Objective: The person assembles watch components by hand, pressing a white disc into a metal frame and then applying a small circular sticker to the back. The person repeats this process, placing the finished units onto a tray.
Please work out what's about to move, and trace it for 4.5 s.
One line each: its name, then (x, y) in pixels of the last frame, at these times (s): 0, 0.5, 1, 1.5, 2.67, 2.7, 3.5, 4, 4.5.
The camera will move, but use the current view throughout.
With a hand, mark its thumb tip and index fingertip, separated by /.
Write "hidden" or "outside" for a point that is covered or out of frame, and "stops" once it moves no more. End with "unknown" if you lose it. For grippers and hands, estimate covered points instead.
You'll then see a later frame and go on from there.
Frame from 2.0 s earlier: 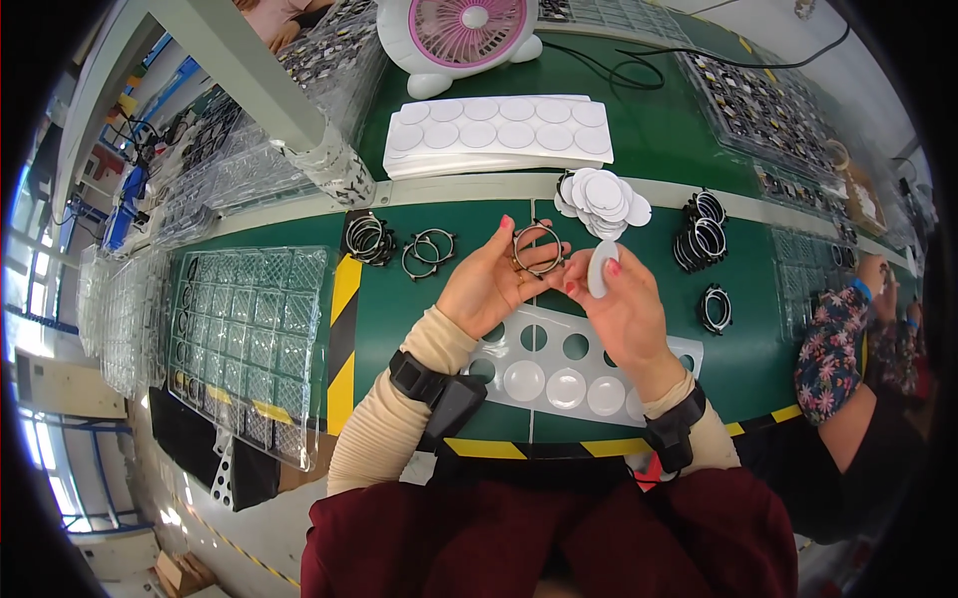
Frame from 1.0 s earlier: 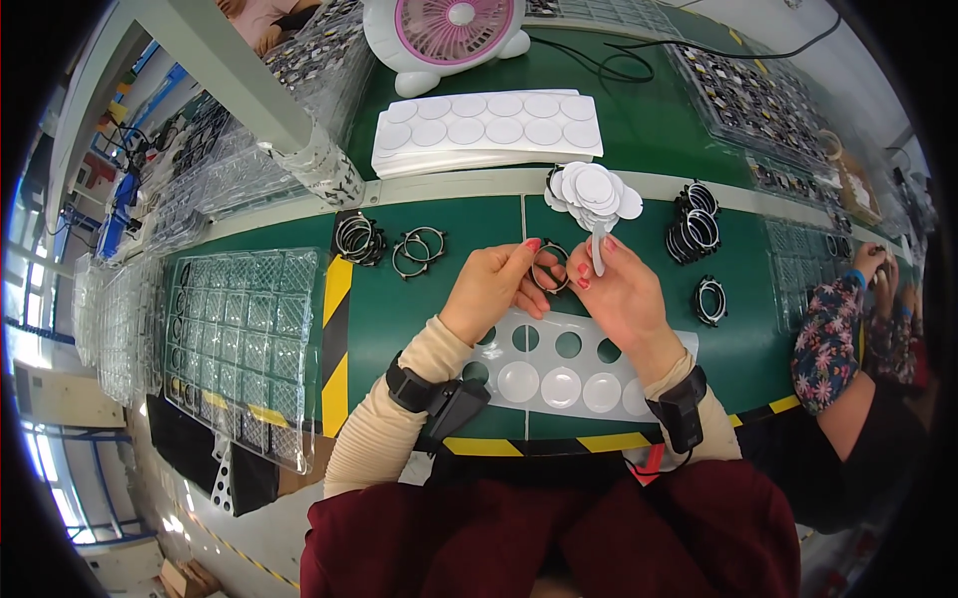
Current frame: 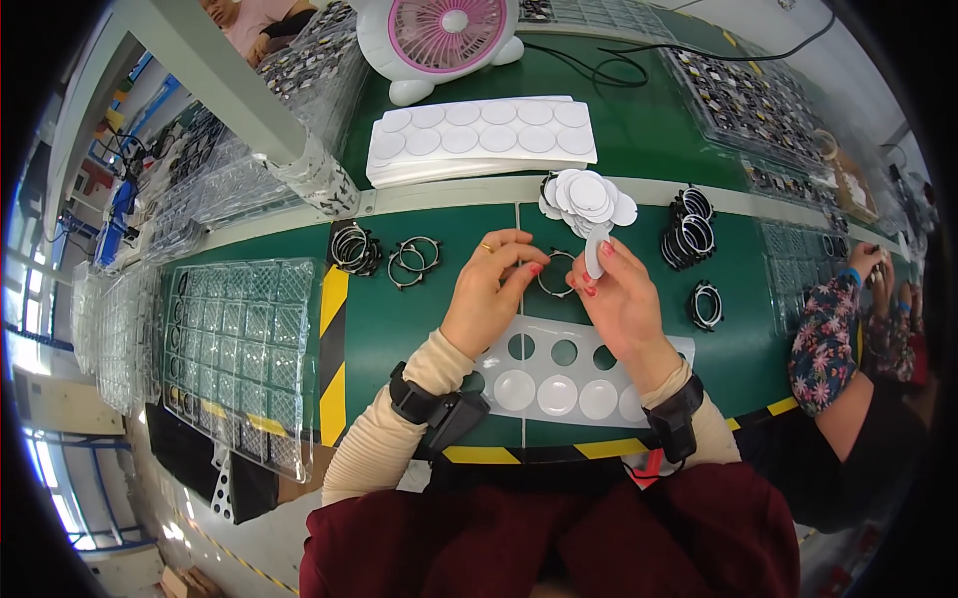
white round disc: (594, 254) (610, 254) (613, 268) (607, 277) (613, 271) (613, 271) hidden hidden (597, 293)
left hand: (533, 270)/(541, 261) (553, 299)/(557, 288) (561, 299)/(560, 293) (562, 298)/(560, 296) (508, 241)/(502, 241) (506, 240)/(500, 241) (543, 255)/(543, 244) (549, 259)/(565, 265) (549, 254)/(557, 272)
right hand: (604, 244)/(592, 254) (619, 247)/(610, 258) (620, 259)/(611, 270) (616, 270)/(607, 280) (620, 264)/(610, 274) (619, 264)/(609, 274) (648, 263)/(633, 272) (620, 276)/(613, 284) (601, 286)/(595, 291)

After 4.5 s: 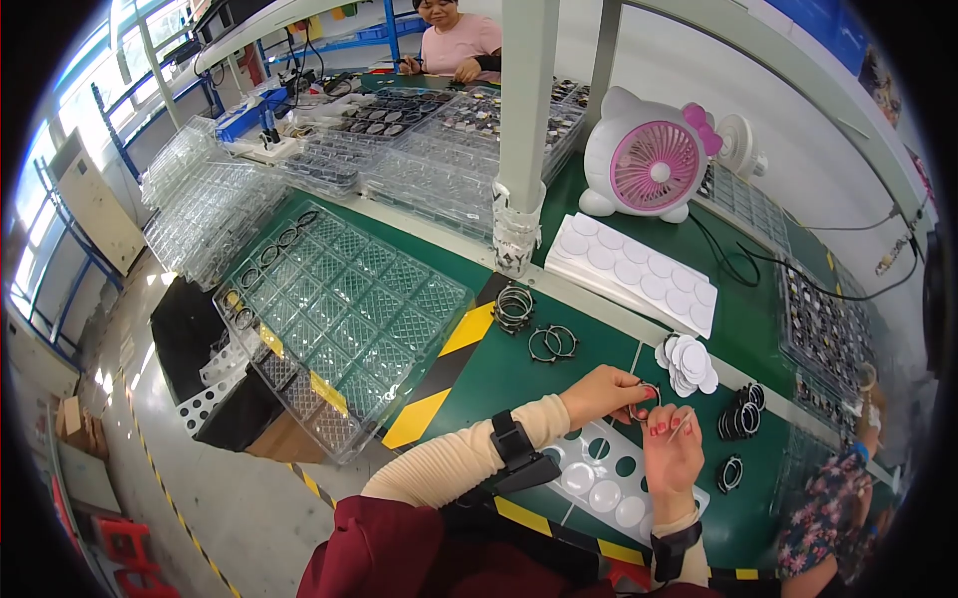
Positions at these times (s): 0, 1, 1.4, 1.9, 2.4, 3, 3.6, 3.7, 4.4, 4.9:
metal watch case ring: (644, 404) (637, 396) (633, 381) (639, 379) (640, 378) (633, 380) (633, 398) stops
white round disc: (678, 429) (675, 420) (684, 406) (681, 406) (680, 404) (667, 387) (636, 398) stops
left hand: (651, 388)/(647, 404) (643, 380)/(641, 397) (633, 363)/(641, 372) (629, 348)/(651, 367) (623, 342)/(651, 369) (622, 344)/(646, 368) (629, 366)/(642, 388) (629, 365)/(641, 388) (628, 368)/(640, 389) (630, 374)/(644, 389)
right hand: (685, 425)/(676, 427) (684, 419)/(669, 418) (690, 406)/(685, 401) (690, 403)/(682, 396) (688, 400)/(678, 396) (674, 389)/(667, 378) (639, 396)/(654, 386) (639, 395)/(654, 386) (629, 394)/(640, 382) (627, 398)/(629, 388)

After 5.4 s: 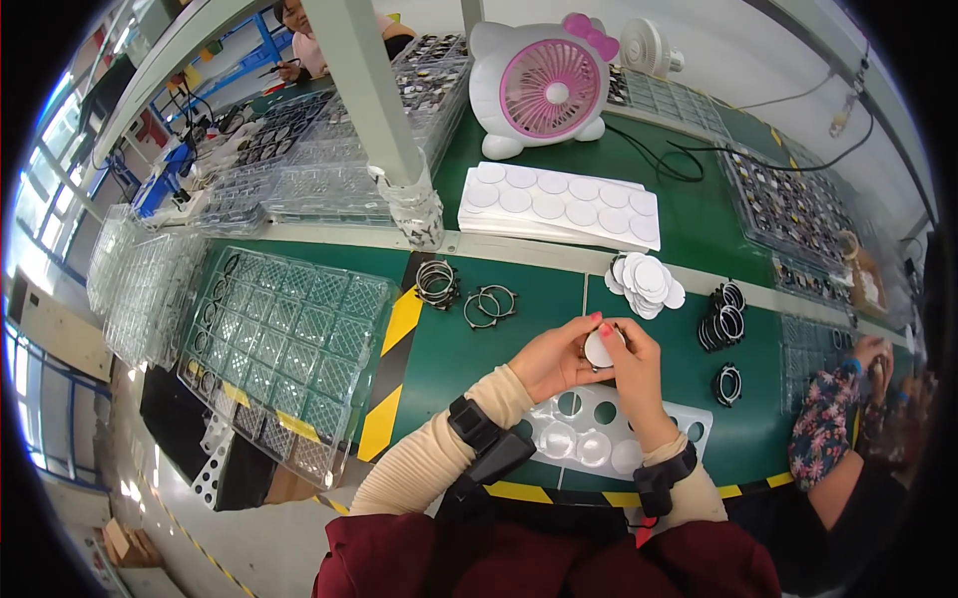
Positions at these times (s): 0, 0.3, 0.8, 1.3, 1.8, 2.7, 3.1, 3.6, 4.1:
metal watch case ring: (603, 347) (600, 344) (597, 338) (585, 324) (604, 337) (738, 378) stops
white round disc: (603, 347) (600, 344) (598, 338) (587, 332) hidden hidden hidden hidden hidden
white round disc: hidden hidden hidden hidden hidden (685, 456) (685, 456) (657, 456) hidden
white sticker sheet with holes: (602, 431) (602, 431) (602, 431) (602, 431) (602, 431) (602, 431) (602, 431) (587, 412) (579, 415)
left hand: (589, 312)/(609, 324) (587, 309)/(606, 324) (586, 310)/(604, 324) (564, 301)/(578, 318) (579, 320)/(596, 334) (598, 335)/(616, 347) (605, 343)/(613, 357) (565, 425)/(556, 395) (558, 422)/(548, 392)
right hand: (595, 334)/(594, 325) (593, 336)/(593, 328) (592, 350)/(598, 312) (603, 335)/(612, 321) (611, 341)/(628, 299) (729, 391)/(749, 355) (728, 394)/(749, 356) (659, 455)/(670, 419) (655, 486)/(643, 475)

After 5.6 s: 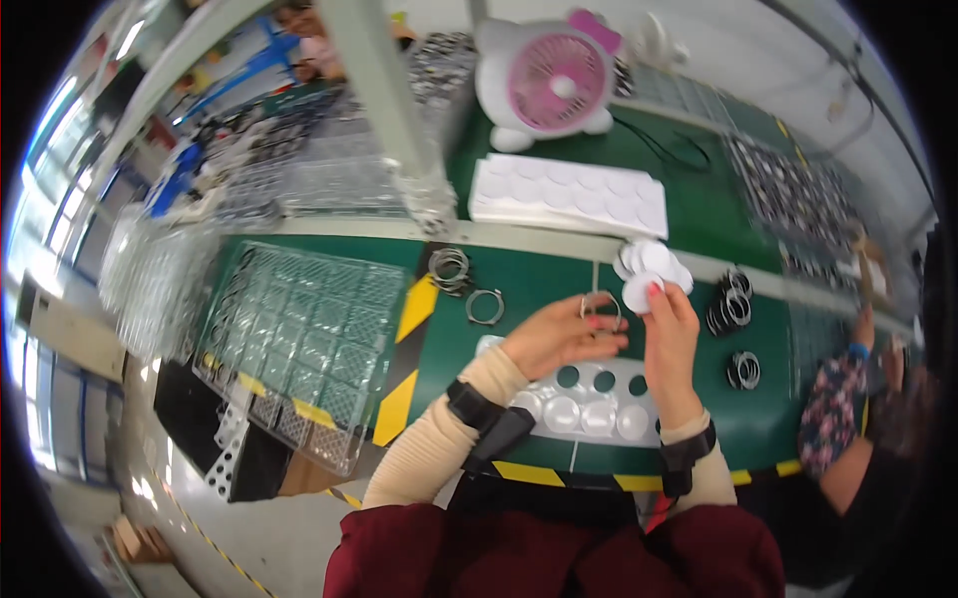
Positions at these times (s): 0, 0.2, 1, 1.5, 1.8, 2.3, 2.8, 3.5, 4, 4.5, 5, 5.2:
metal watch case ring: (600, 312) (598, 303) (601, 326) (601, 325) (600, 321) (597, 316) (575, 298) (528, 266) (513, 319) (498, 314) (594, 311) (600, 317)
white round disc: (642, 293) (621, 307) (599, 329) (599, 329) (597, 331) (594, 327) (677, 269) hidden hidden hidden hidden hidden
white round disc: (524, 408) (524, 408) (524, 408) (524, 408) (524, 408) (524, 408) (524, 408) (524, 408) (524, 408) (576, 353) (626, 294) (615, 306)
white sticker sheet with holes: (581, 398) (581, 398) (581, 398) (581, 398) (581, 398) (581, 398) (581, 398) (581, 398) (602, 359) (613, 380) (605, 394) (605, 394)
left hand: (599, 316)/(613, 310) (581, 284)/(610, 293) (582, 298)/(604, 316) (585, 296)/(605, 314) (580, 296)/(599, 314) (575, 289)/(594, 308) (554, 273)/(574, 289) (499, 241)/(537, 240) (537, 323)/(533, 307) (508, 312)/(504, 301) (567, 276)/(606, 296) (570, 285)/(605, 304)
right hand: (653, 289)/(647, 283) (633, 302)/(627, 297) (603, 321)/(618, 308) (601, 319)/(609, 300) (594, 329)/(604, 299) (596, 333)/(609, 303) (664, 287)/(666, 292) (568, 344)/(587, 312) (585, 355)/(602, 336) (566, 408)/(565, 381) (628, 297)/(620, 292) (618, 307)/(614, 310)

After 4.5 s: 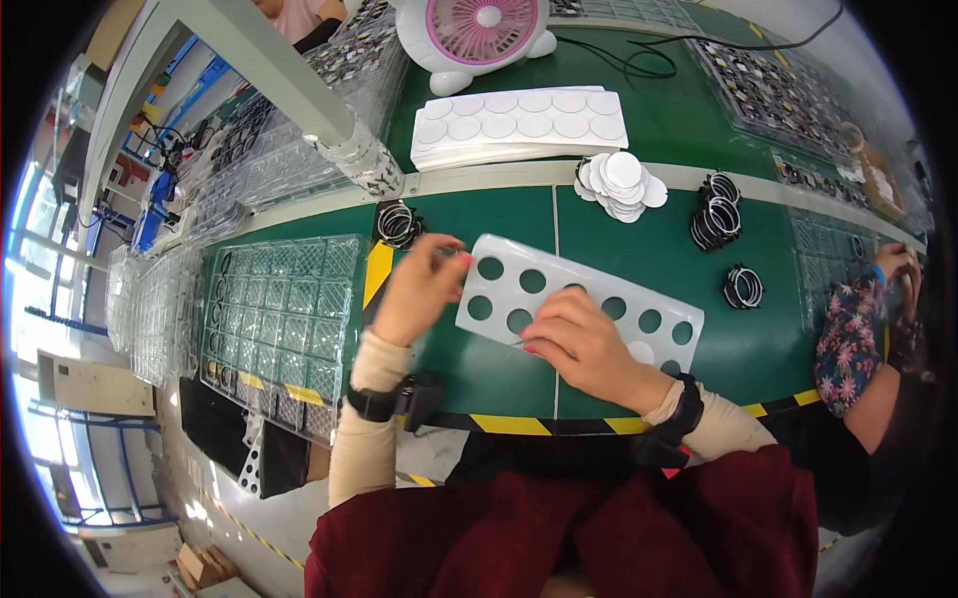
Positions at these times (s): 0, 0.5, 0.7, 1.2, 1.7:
metal watch case ring: (446, 262) (543, 241) (553, 246) (557, 252) (557, 256)
white round disc: (531, 283) (575, 213) (569, 229) (558, 248) (558, 251)
left hand: (459, 257)/(456, 246) (512, 207)/(563, 221) (518, 216)/(566, 230) (532, 225)/(563, 237) (531, 226)/(562, 238)
right hand: (537, 350)/(527, 321) (581, 218)/(573, 213) (575, 230)/(573, 234) (561, 248)/(577, 232) (560, 250)/(573, 238)

